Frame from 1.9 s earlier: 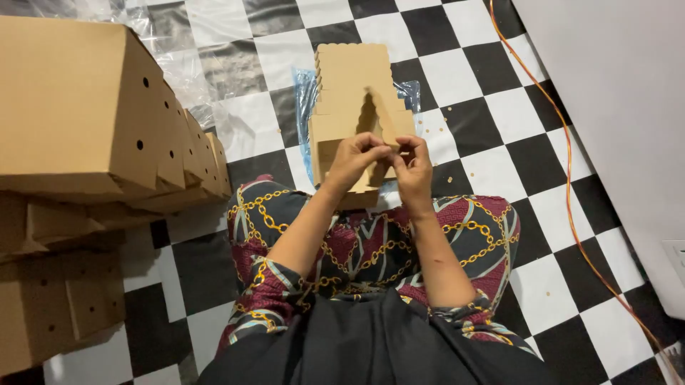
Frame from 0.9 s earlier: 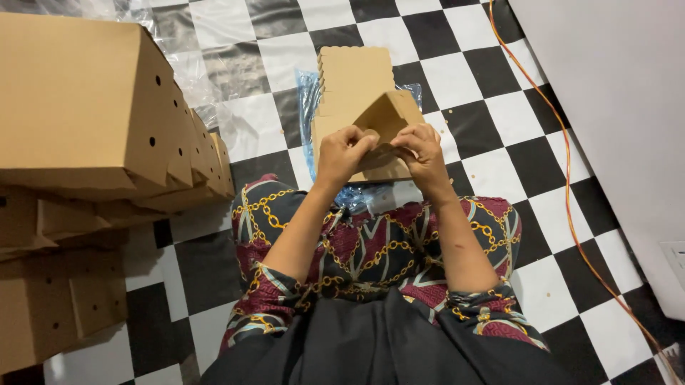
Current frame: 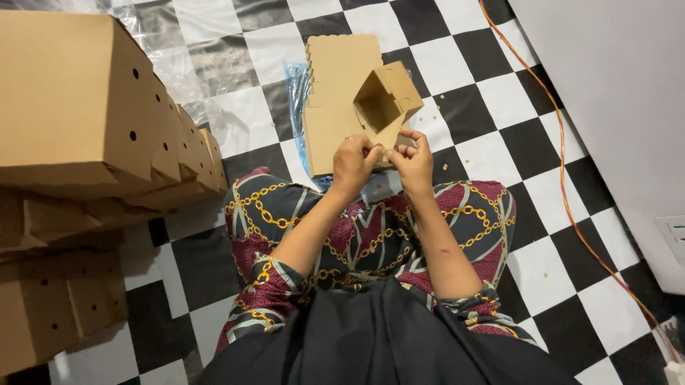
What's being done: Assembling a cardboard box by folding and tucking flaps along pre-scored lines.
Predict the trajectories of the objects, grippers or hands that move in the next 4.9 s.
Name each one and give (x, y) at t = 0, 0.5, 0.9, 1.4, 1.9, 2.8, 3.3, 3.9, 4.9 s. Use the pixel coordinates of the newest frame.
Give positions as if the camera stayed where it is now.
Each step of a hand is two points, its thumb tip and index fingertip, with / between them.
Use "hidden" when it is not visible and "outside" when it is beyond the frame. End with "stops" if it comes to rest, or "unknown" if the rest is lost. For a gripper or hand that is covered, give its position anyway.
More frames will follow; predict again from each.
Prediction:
small brown cardboard box: (386, 107) (391, 114) (382, 113) (367, 123) (362, 120) (335, 136) (353, 136) (374, 128) (388, 150)
left hand: (381, 151)/(373, 150) (390, 166)/(383, 168) (394, 161)/(390, 164) (393, 164)/(389, 163) (389, 156)/(386, 144) (388, 157)/(387, 148) (386, 172)/(388, 155) (382, 161)/(379, 158) (323, 100)/(328, 88)
right hand: (388, 153)/(402, 133) (395, 165)/(407, 147) (395, 160)/(412, 144) (397, 159)/(402, 147) (392, 156)/(398, 149) (392, 154)/(383, 146) (380, 166)/(387, 166) (385, 154)/(383, 149) (430, 107)/(434, 87)

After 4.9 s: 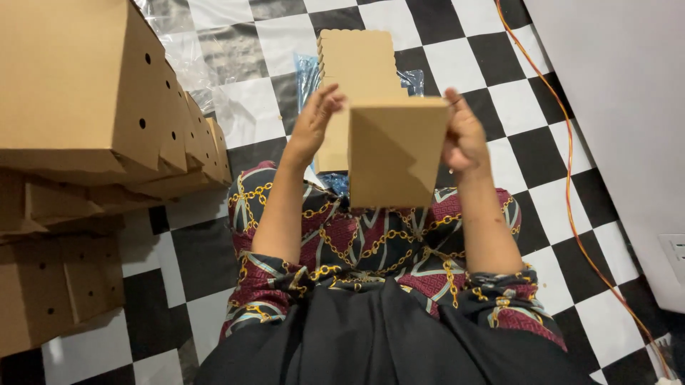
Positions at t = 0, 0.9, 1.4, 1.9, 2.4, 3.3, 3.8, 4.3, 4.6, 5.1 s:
small brown cardboard box: (394, 152) (372, 102) (363, 114) (371, 128) (362, 118) (393, 136) (386, 117) (366, 120) (373, 113) (414, 143)
left hand: (331, 97)/(336, 85) (382, 133)/(371, 133) (385, 137)/(378, 135) (390, 147)/(381, 137) (360, 159)/(371, 139) (376, 180)/(382, 154) (350, 130)/(340, 119) (337, 119)/(332, 114) (354, 103)/(335, 92) (391, 157)/(360, 100)
right hand: (441, 111)/(446, 91) (397, 147)/(402, 136) (392, 146)/(395, 141) (434, 133)/(445, 113) (408, 145)/(425, 124) (456, 139)/(452, 109) (413, 140)/(416, 134) (400, 121)/(399, 111) (398, 114)/(399, 104) (468, 160)/(473, 123)

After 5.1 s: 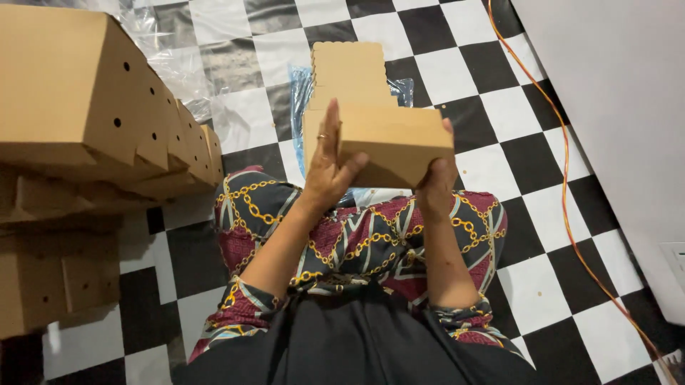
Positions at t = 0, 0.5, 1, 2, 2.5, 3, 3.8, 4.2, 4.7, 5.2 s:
small brown cardboard box: (393, 145) (368, 159) (357, 165) (248, 224) (143, 258) (137, 244) (149, 250) stops
flat die-cut cardboard box blank: (350, 88) (350, 88) (350, 88) (350, 88) (350, 88) (350, 88) (355, 114) (359, 109) stops
left hand: (366, 158)/(336, 103) (323, 139)/(325, 128) (322, 143)/(315, 145) (192, 246)/(173, 230) (123, 269)/(102, 289) (119, 268)/(108, 302) (321, 160)/(309, 154) (330, 153)/(322, 151) (330, 150)/(316, 144) (350, 164)/(347, 150)
right hand: (442, 161)/(449, 125) (415, 134)/(410, 109) (365, 191)/(367, 163) (293, 231)/(288, 201) (248, 254)/(238, 253) (296, 220)/(287, 220) (413, 161)/(412, 158) (406, 149)/(415, 139) (407, 156)/(411, 152) (380, 169)/(379, 148)

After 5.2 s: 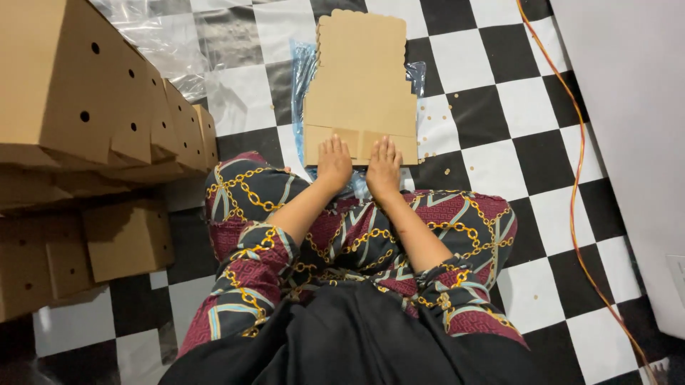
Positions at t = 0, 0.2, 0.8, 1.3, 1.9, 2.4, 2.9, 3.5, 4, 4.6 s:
flat die-cut cardboard box blank: (361, 94) (360, 97) (360, 99) (362, 93) (365, 80) (362, 80) (358, 82) (383, 79) (378, 94) (375, 97)
left hand: (344, 157)/(343, 141) (344, 162)/(346, 138) (349, 164)/(353, 140) (349, 141)/(347, 134) (356, 129)/(364, 120) (361, 137)/(373, 120) (357, 134)/(370, 122) (371, 131)/(358, 140) (337, 129)/(338, 123) (376, 171)/(353, 124)
right hand: (376, 164)/(376, 141) (373, 165)/(368, 139) (387, 172)/(379, 147) (389, 139)/(391, 135) (390, 132)/(421, 116) (387, 141)/(393, 112) (384, 117)/(391, 107) (396, 116)/(405, 115) (386, 130)/(391, 129) (384, 136)/(397, 121)

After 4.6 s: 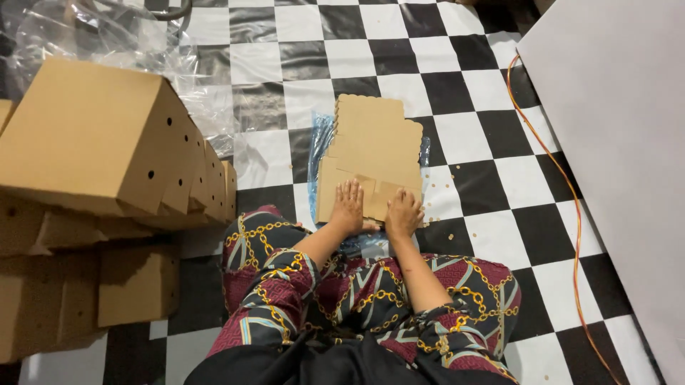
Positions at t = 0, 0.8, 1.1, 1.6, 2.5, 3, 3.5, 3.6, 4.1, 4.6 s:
flat die-cut cardboard box blank: (383, 171) (388, 174) (389, 169) (382, 211) (377, 190) (378, 192) (376, 190) (376, 188) (367, 190) (369, 194)
left hand: (380, 235)/(360, 189) (367, 228)/(362, 187) (357, 218)/(363, 196) (365, 213)/(363, 208) (361, 201)/(361, 178) (380, 206)/(377, 180) (377, 211)/(389, 190) (375, 207)/(390, 189) (367, 208)/(381, 195) (368, 206)/(368, 192)
right hand: (389, 201)/(401, 188) (385, 206)/(397, 200) (384, 206)/(396, 200) (403, 216)/(397, 211) (396, 207)/(406, 208) (398, 195)/(401, 180) (399, 217)/(399, 214) (406, 215)/(408, 212) (391, 223)/(402, 195) (387, 214)/(387, 203)

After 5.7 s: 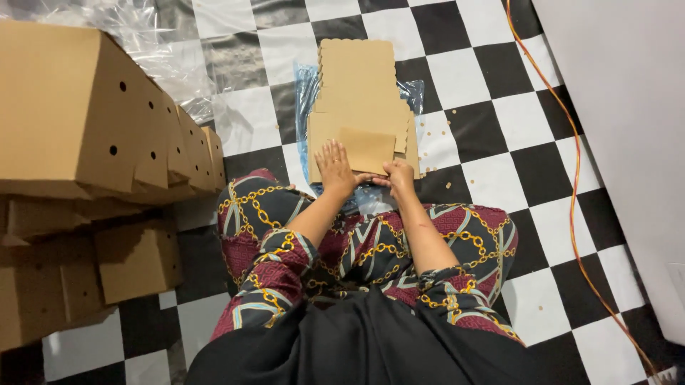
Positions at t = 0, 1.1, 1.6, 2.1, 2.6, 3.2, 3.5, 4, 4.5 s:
flat die-cut cardboard box blank: (364, 152) (367, 137) (368, 164) (367, 168) (365, 165) (363, 152) (361, 153) (359, 160) (361, 161)
left hand: (371, 177)/(341, 144) (359, 180)/(362, 172) (371, 177)/(384, 141) (380, 149)/(394, 124) (377, 157)/(377, 127) (331, 133)/(327, 131) (338, 132)/(334, 128) (338, 145)/(345, 127) (340, 133)/(349, 120)
right hand: (386, 162)/(387, 161) (393, 141)/(397, 141) (393, 146)/(396, 125) (385, 148)/(392, 132) (388, 142)/(396, 138) (381, 139)/(391, 135) (376, 141)/(388, 125) (379, 153)/(386, 132) (384, 138)/(383, 120)

